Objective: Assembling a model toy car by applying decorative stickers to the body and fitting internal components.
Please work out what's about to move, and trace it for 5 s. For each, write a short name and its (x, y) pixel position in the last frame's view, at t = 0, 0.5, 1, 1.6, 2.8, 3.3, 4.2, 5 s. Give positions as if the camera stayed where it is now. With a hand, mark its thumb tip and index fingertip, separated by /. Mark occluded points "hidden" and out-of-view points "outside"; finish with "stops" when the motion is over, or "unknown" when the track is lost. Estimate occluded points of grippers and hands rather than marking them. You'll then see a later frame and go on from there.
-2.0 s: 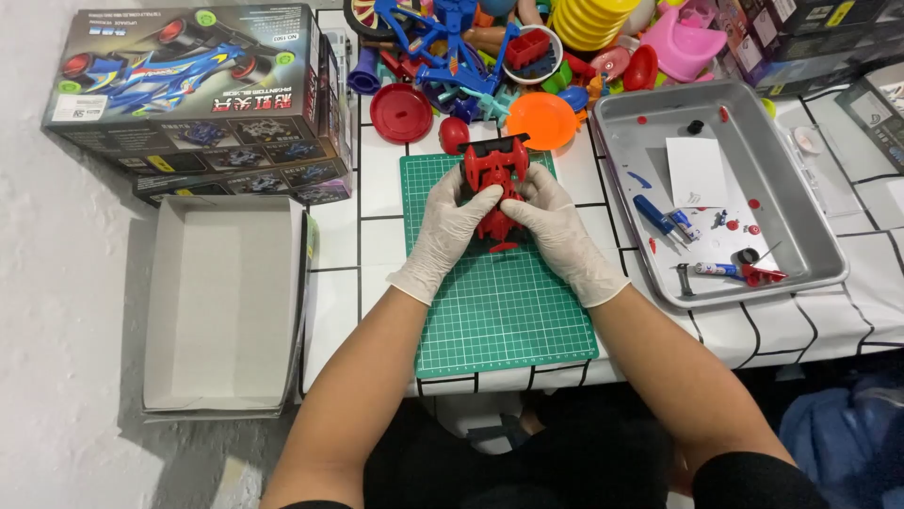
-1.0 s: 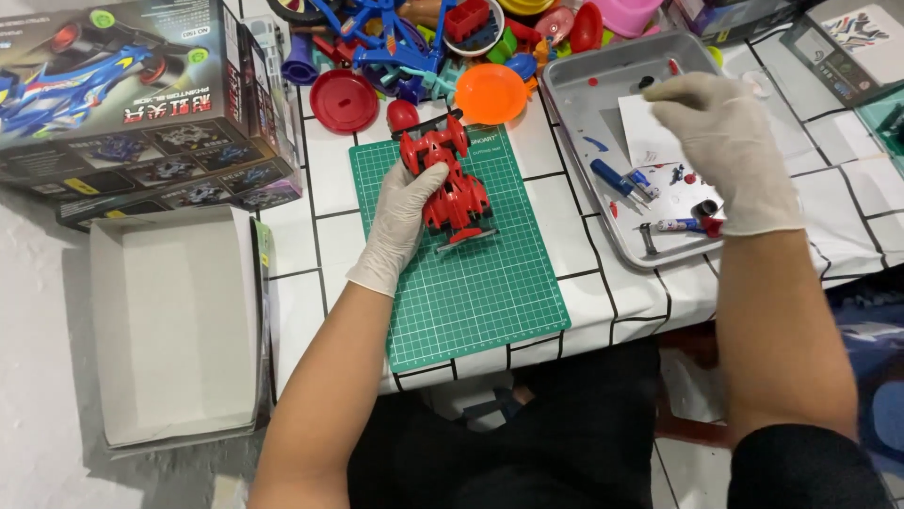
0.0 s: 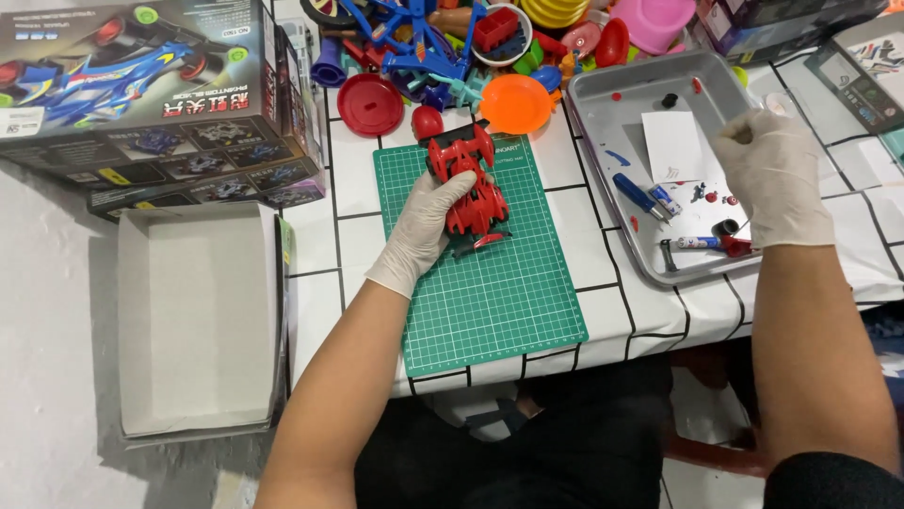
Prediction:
small red guide roller: hidden (502, 119) (497, 126) (492, 129) (478, 118) (478, 116) (486, 127) (483, 126)
left hand: (472, 174)/(482, 159) (474, 174)/(473, 160) (476, 172)/(475, 157) (480, 177)/(479, 160) (468, 166)/(468, 152) (468, 164)/(466, 149) (466, 169)/(475, 151) (466, 169)/(476, 149)
right hand: (720, 141)/(721, 148) (503, 121)/(504, 99) (491, 134)/(501, 111) (490, 135)/(494, 113) (508, 134)/(496, 132) (527, 133)/(521, 113) (680, 177)/(676, 176) (684, 152)/(674, 152)

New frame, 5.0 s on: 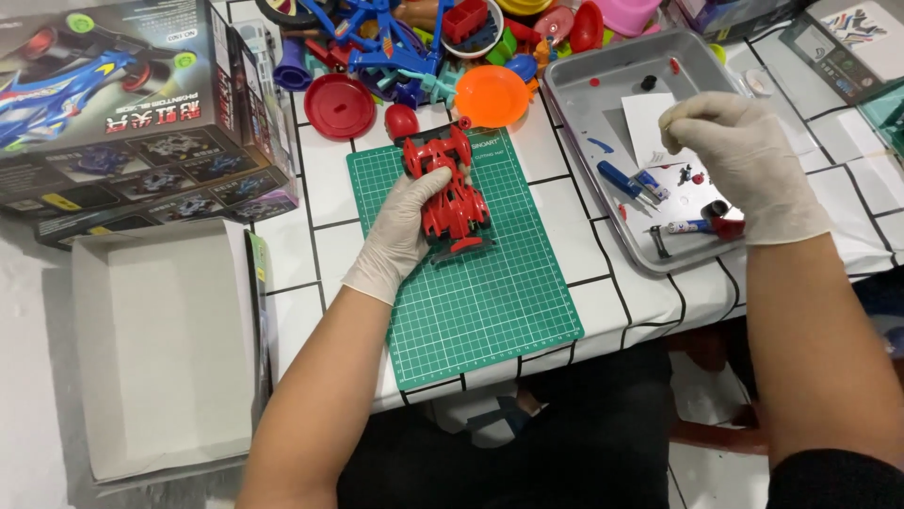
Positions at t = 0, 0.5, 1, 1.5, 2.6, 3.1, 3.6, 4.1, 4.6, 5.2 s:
left hand: (449, 169)/(457, 147) (455, 168)/(452, 151) (462, 170)/(459, 150) (459, 168)/(458, 151) (461, 167)/(459, 151) (462, 169)/(459, 154) (468, 172)/(465, 151) (474, 175)/(469, 151) stops
right hand: (673, 136)/(663, 137) (493, 112)/(493, 101) (469, 118)/(473, 115) (468, 117)/(472, 114) (464, 120)/(469, 113) (468, 120)/(472, 115) (470, 117)/(472, 113) (472, 116)/(473, 113) (474, 118)/(476, 116) (476, 126)/(479, 109)

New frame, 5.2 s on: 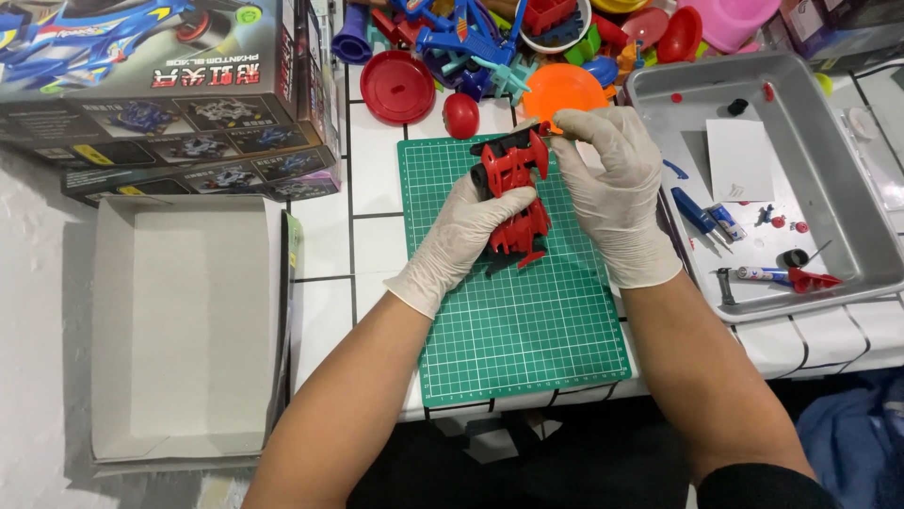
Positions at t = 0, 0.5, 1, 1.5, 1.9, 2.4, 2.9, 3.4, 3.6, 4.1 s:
red toy car: (514, 198) (517, 199) (516, 200) (517, 198) (511, 201) (504, 203) (505, 204) (507, 210) (512, 210) (521, 224)
small red guide roller: (544, 129) (544, 130) (543, 130) (548, 128) (544, 130) (541, 136) (542, 140) (547, 146) (551, 147) (569, 172)
small red guide roller: (777, 221) (777, 221) (777, 221) (777, 221) (777, 221) (777, 221) (777, 221) (720, 196) (692, 184) (603, 145)
left hand: (551, 192)/(543, 163) (551, 197)/(546, 167) (551, 200)/(544, 166) (548, 196)/(542, 167) (534, 180)/(531, 158) (513, 181)/(521, 165) (512, 186)/(519, 169) (516, 190)/(519, 174) (522, 192)/(528, 177) (537, 213)/(543, 189)
right hand: (554, 135)/(562, 118) (554, 133)/(556, 127) (552, 131)/(559, 130) (550, 134)/(560, 121) (589, 125)/(587, 101) (738, 137)/(759, 175) (829, 231)/(809, 228) (777, 223)/(768, 224) (802, 223)/(793, 219) (601, 154)/(594, 130)

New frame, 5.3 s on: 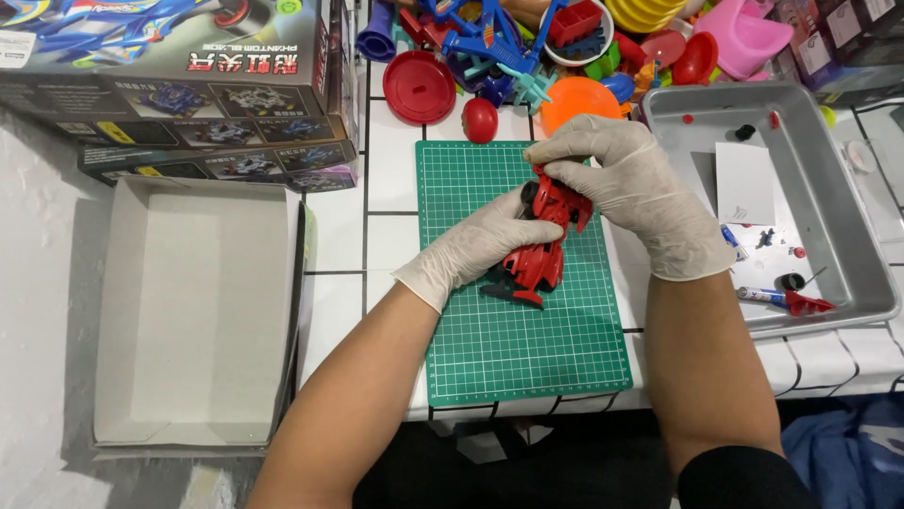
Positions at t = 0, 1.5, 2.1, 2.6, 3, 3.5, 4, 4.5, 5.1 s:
red toy car: (542, 238) (543, 227) (532, 220) (526, 220) (527, 222) (529, 224) (529, 225) (535, 231) (539, 248)
small red guide roller: hidden (596, 185) (587, 176) (581, 172) (582, 176) (585, 178) (585, 180) (592, 192) hidden
small red guide roller: (538, 168) (531, 161) (519, 154) (512, 152) (516, 152) (519, 154) (519, 155) (528, 160) (535, 177)
left hand: (561, 234)/(569, 187) (556, 221)/(565, 199) (546, 214)/(554, 189) (539, 211)/(542, 177) (542, 212)/(540, 179) (543, 212)/(544, 176) (543, 214)/(545, 181) (553, 219)/(543, 162) (565, 244)/(557, 171)
right hand: (540, 174)/(529, 156) (598, 137)/(574, 118) (612, 132)/(637, 95) (674, 161)/(686, 116) (837, 239)/(810, 230) (799, 246)/(789, 249) (809, 253)/(802, 266) (786, 203)/(785, 195) (536, 179)/(545, 166)

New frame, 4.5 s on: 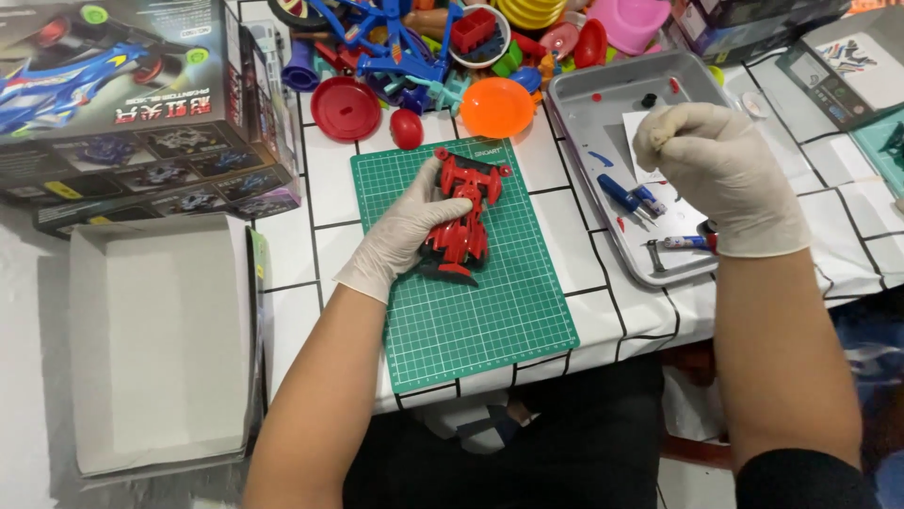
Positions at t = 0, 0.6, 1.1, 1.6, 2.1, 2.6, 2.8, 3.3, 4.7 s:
red toy car: (462, 215) (470, 230) (470, 231) (469, 230) (469, 232) (467, 231) (468, 231) (469, 230) (462, 233)
small red guide roller: (441, 153) (454, 167) stops
left hand: (470, 200)/(461, 153) (489, 221)/(474, 159) (487, 219)/(476, 160) (487, 219)/(474, 160) (488, 222)/(473, 160) (491, 221)/(475, 159) (489, 223)/(473, 159) (487, 222)/(473, 159) (477, 218)/(477, 168)
right hand: (658, 150)/(654, 142) (452, 168)/(458, 156) (451, 171)/(455, 161) (450, 171)/(453, 160) (448, 174)/(449, 162) (448, 173)/(450, 163) (448, 170)/(452, 162) (451, 170)/(453, 164) (455, 163)/(455, 164)

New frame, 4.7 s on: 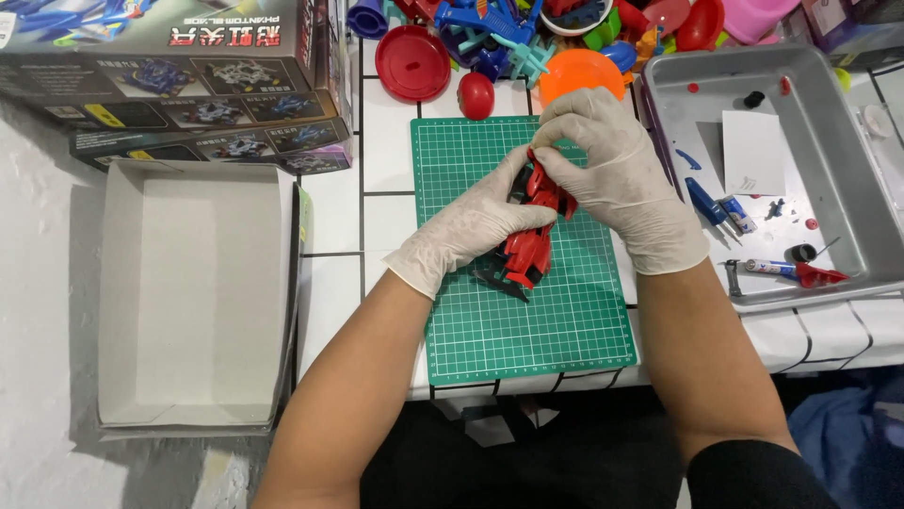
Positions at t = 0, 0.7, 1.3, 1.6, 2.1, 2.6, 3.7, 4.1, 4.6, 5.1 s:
red toy car: (533, 226) (534, 204) (506, 151) (510, 154) (517, 156) (518, 153) (518, 154) (518, 153) (517, 153) (525, 153)
small red guide roller: hidden (587, 162) (546, 83) (548, 85) (558, 93) (563, 91) (560, 92) (559, 91) (558, 90) (575, 96)
small red guide roller: (533, 153) (521, 134) (466, 86) (469, 89) (477, 93) (479, 84) (481, 85) (480, 84) (480, 87) (493, 87)
left hand: (557, 213)/(560, 154) (560, 209)/(551, 130) (522, 134)/(503, 94) (527, 138)/(508, 96) (533, 142)/(475, 61) (532, 144)/(460, 75) (531, 141)/(477, 96) (528, 140)/(473, 98) (531, 142)/(464, 68) (542, 146)/(474, 57)
right hand: (538, 145)/(539, 146) (605, 89)/(597, 71) (535, 129)/(536, 97) (534, 133)/(571, 64) (525, 138)/(574, 63) (528, 133)/(579, 71) (533, 129)/(572, 91) (534, 128)/(574, 94) (528, 131)/(570, 73) (570, 109)/(584, 70)

